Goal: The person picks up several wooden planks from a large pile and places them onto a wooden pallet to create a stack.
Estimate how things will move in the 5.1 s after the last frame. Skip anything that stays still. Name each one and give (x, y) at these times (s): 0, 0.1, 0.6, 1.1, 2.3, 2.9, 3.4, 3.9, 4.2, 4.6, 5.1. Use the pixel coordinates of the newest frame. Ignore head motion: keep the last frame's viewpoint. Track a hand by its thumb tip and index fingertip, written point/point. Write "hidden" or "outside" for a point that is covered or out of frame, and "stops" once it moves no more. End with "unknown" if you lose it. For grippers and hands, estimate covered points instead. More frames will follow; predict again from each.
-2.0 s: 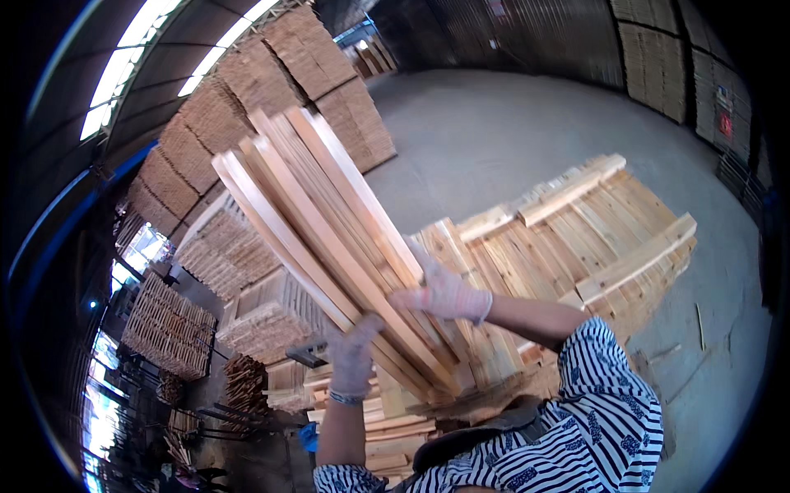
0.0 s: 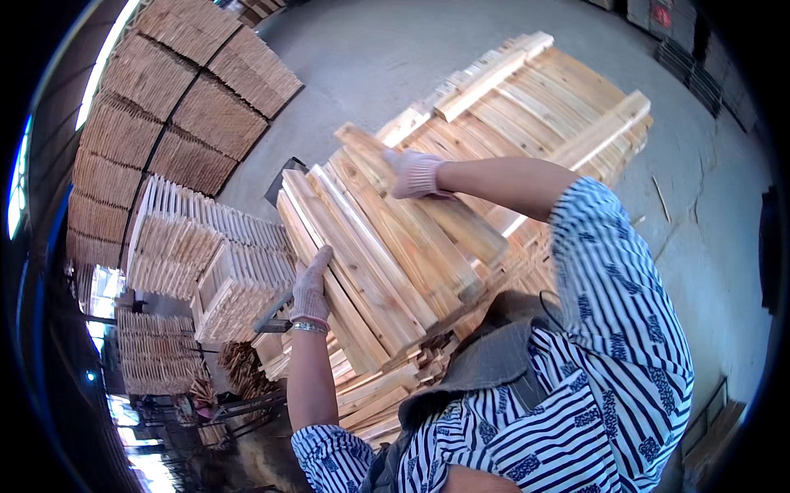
bundle of pale wooden planks: (364, 265) (365, 259) (352, 260) (378, 254) (400, 215) (457, 147) (473, 161) (491, 131) (481, 150) (505, 145) (504, 123)
thin wooden plank: hidden hidden hidden hidden (376, 227) (409, 181) (377, 226) (376, 225) (373, 226) (370, 226) (416, 214)
left hand: (326, 247)/(320, 245) (334, 242)/(326, 241) (334, 242)/(319, 243) (341, 232)/(355, 222) (359, 218)/(378, 211) (389, 146)/(401, 143) (368, 197)/(366, 197) (366, 193)/(363, 195) (365, 195)/(364, 197) (360, 198)/(359, 202) (420, 199)/(393, 173)
right hand: (399, 194)/(392, 160) (418, 178)/(417, 144) (343, 242)/(346, 220) (353, 225)/(372, 188) (434, 169)/(441, 145) (450, 117)/(443, 136) (454, 151)/(460, 144) (483, 139)/(472, 106) (473, 151)/(476, 124) (479, 148)/(491, 127) (497, 127)/(494, 95)

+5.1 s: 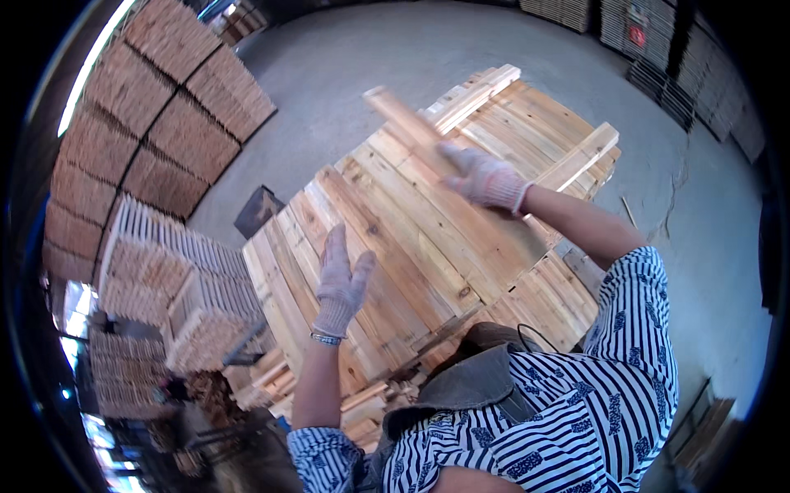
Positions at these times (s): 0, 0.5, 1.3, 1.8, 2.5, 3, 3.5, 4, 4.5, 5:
bundle of tan and orange wooden planks: hidden (348, 447) (348, 447) (352, 443) (351, 451) (364, 450) (381, 449) (367, 460) (272, 469) (190, 344)
left hand: (367, 255)/(342, 228) (396, 274)/(370, 265) (384, 460)/(396, 457) (381, 438)/(391, 446) (373, 455)/(379, 449) (411, 453)/(417, 445) (460, 438)/(456, 434) (425, 453)/(426, 447) (328, 477)/(321, 467) (205, 432)/(197, 385)
right hand: (443, 178)/(442, 143) (430, 188)/(413, 169) (387, 406)/(409, 402) (386, 405)/(396, 393) (378, 431)/(390, 423) (404, 435)/(413, 422) (420, 427)/(429, 421) (394, 447)/(402, 437) (325, 476)/(306, 449) (246, 409)/(182, 298)

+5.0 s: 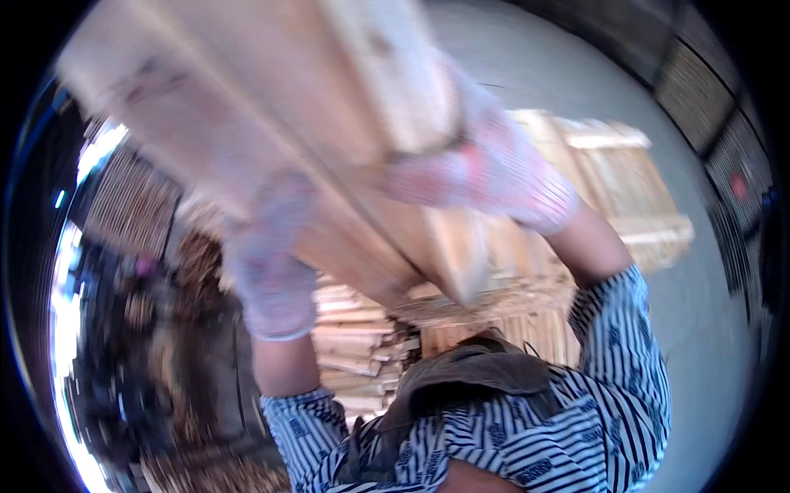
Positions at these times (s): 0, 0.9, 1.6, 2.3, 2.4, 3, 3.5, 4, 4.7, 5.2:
bundle of tan and orange wooden planks: (309, 136) (613, 147) (649, 177) (640, 184) (652, 179) (646, 186) (666, 171) (658, 189) (654, 190) (636, 191)
left hand: (250, 235)/(285, 178) (583, 104)/(571, 106) (619, 171)/(612, 178) (611, 193)/(584, 174) (623, 189)/(594, 163) (605, 193)/(597, 165) (545, 178)/(545, 154) (546, 176)/(545, 154) stops
right hand: (392, 214)/(396, 68) (652, 136)/(607, 116) (649, 202)/(651, 167) (648, 197)/(647, 170) (649, 198)/(649, 173) (650, 198)/(652, 170) (650, 185)/(656, 169) (648, 189)/(650, 177) (639, 176)/(637, 168) (595, 191)/(600, 172)

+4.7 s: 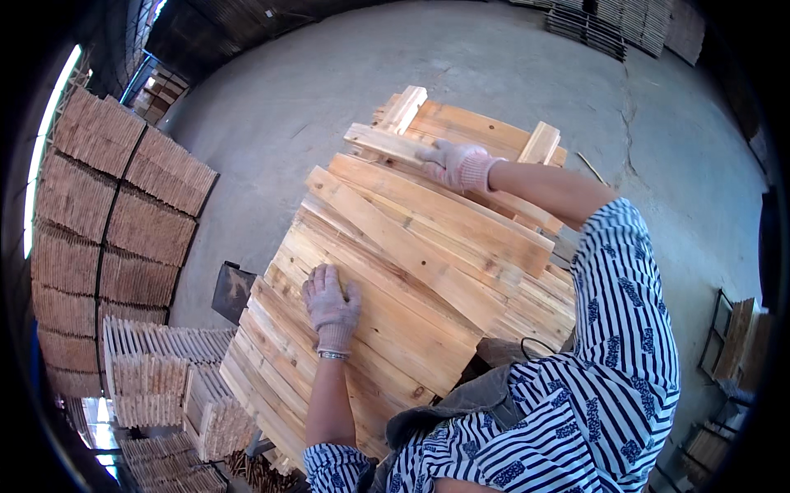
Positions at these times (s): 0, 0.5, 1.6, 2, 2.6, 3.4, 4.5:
bundle of tan and orange wooden planks: (444, 197) (425, 226) hidden hidden hidden hidden hidden
bundle of knotty wooden planks: hidden hidden (382, 482) (382, 482) (383, 468) (391, 475) (408, 481)
left hand: (350, 283)/(330, 266) (349, 279)/(329, 263) (412, 428)/(407, 402) (413, 487)/(412, 473) (414, 470)/(402, 472) (396, 482)/(401, 475) (448, 476)/(448, 471)
right hand: (427, 172)/(421, 158) (393, 264)/(385, 228) (464, 417)/(476, 401) (432, 431)/(444, 430) (419, 417)/(410, 412) (413, 465)/(417, 446) (423, 473)/(429, 451)

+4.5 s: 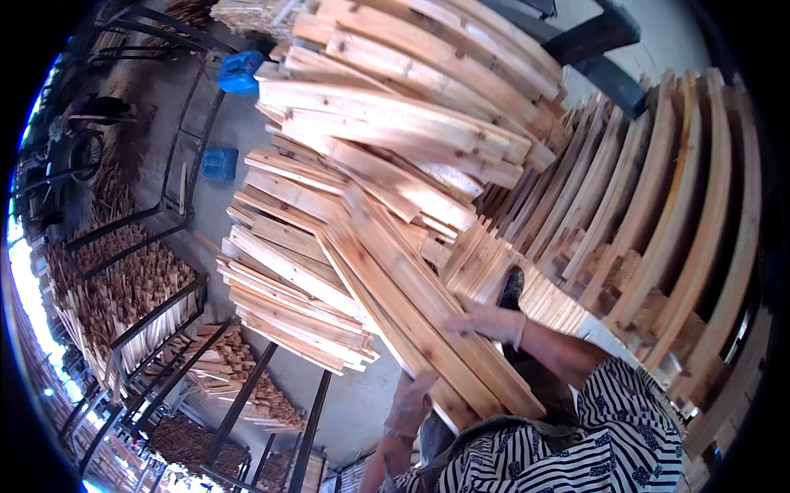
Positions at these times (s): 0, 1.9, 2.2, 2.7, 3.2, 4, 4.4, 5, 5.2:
bundle of knotty wooden planks: (413, 308) hidden hidden hidden (741, 364) (734, 317) (743, 361) hidden hidden

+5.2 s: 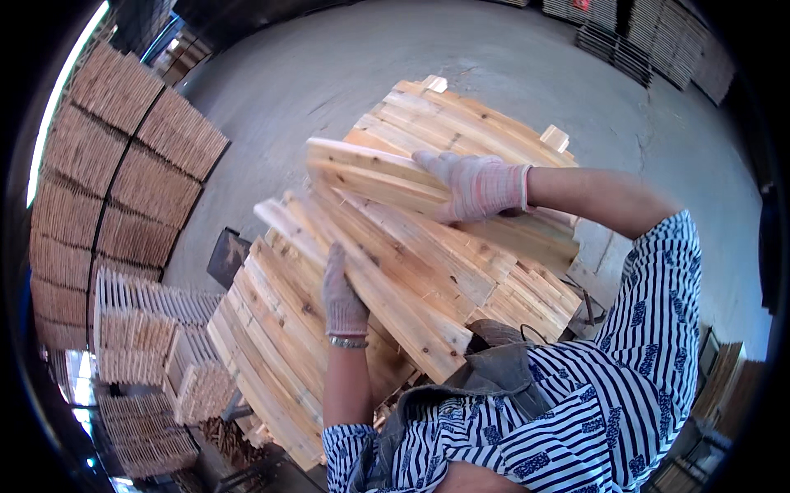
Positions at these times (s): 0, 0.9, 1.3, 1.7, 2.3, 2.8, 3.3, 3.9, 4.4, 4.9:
narrow yellowish wooden plank: hidden hidden hidden hidden (539, 250) (517, 220) (526, 235) (518, 278) (503, 281) (557, 257)
narrow pinkish wooden plank: hidden hidden hidden hidden (344, 322) (308, 340) (288, 356) (279, 431) (320, 476) (379, 459)
left hand: (336, 248)/(348, 239) (330, 260)/(347, 255) (330, 262)/(345, 254) (336, 257)/(347, 247) (335, 314)/(351, 292) (267, 323)/(288, 306) (241, 350)/(259, 333) (235, 430)/(249, 410) (275, 486)/(282, 467) (362, 459)/(357, 455)
right hand: (443, 218)/(425, 164) (476, 132)/(477, 117) (481, 105)/(479, 93) (457, 121)/(464, 101) (568, 205)/(566, 183) (545, 189)/(554, 192) (550, 196)/(549, 194) (544, 228)/(545, 219) (533, 229)/(530, 221) (578, 218)/(584, 207)

